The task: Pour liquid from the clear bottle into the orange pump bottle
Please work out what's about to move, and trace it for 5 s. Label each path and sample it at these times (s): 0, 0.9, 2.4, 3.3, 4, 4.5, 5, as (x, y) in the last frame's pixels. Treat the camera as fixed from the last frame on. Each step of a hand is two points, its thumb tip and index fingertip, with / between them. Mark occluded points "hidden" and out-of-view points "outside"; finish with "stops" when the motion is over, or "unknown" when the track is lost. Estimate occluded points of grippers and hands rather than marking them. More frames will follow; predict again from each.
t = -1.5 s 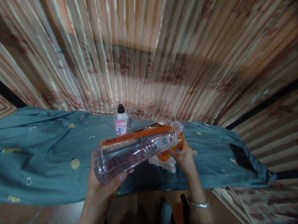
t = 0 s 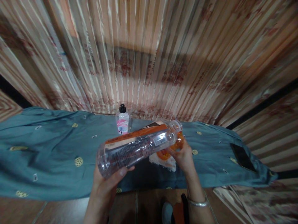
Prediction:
large clear plastic bottle with orange label: (137, 148) (140, 149) (141, 148) (142, 148) (143, 147) (144, 144) (145, 144)
left hand: (128, 163)/(113, 141) (131, 166)/(112, 146) (134, 166)/(114, 144) (133, 168)/(115, 145) (137, 164)/(119, 143) (139, 161)/(121, 142) (140, 160)/(122, 140)
right hand: (164, 145)/(173, 136) (170, 143)/(172, 135) (183, 139)/(173, 136) (168, 144)/(174, 135) (170, 143)/(175, 135) (172, 141)/(175, 135) (178, 140)/(175, 134)

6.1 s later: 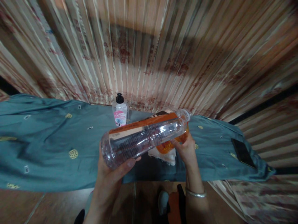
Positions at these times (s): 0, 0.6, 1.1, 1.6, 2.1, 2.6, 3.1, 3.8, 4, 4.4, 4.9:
large clear plastic bottle with orange label: (143, 138) (142, 139) (141, 141) stops
left hand: (136, 155)/(116, 133) (135, 157)/(115, 134) (134, 159)/(113, 135) (133, 160)/(111, 136) (133, 161)/(112, 137) (134, 161)/(115, 137) (134, 162)/(115, 136) (134, 161)/(116, 136) (134, 161)/(115, 137) (133, 160)/(113, 137) (134, 161)/(117, 137)

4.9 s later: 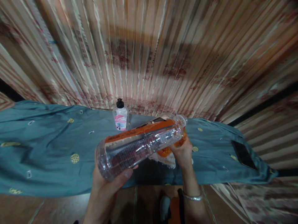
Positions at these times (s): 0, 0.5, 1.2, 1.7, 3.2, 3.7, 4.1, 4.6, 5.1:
left hand: (134, 164)/(118, 141) (134, 164)/(116, 140) (135, 164)/(116, 141) (135, 163)/(112, 138) unknown

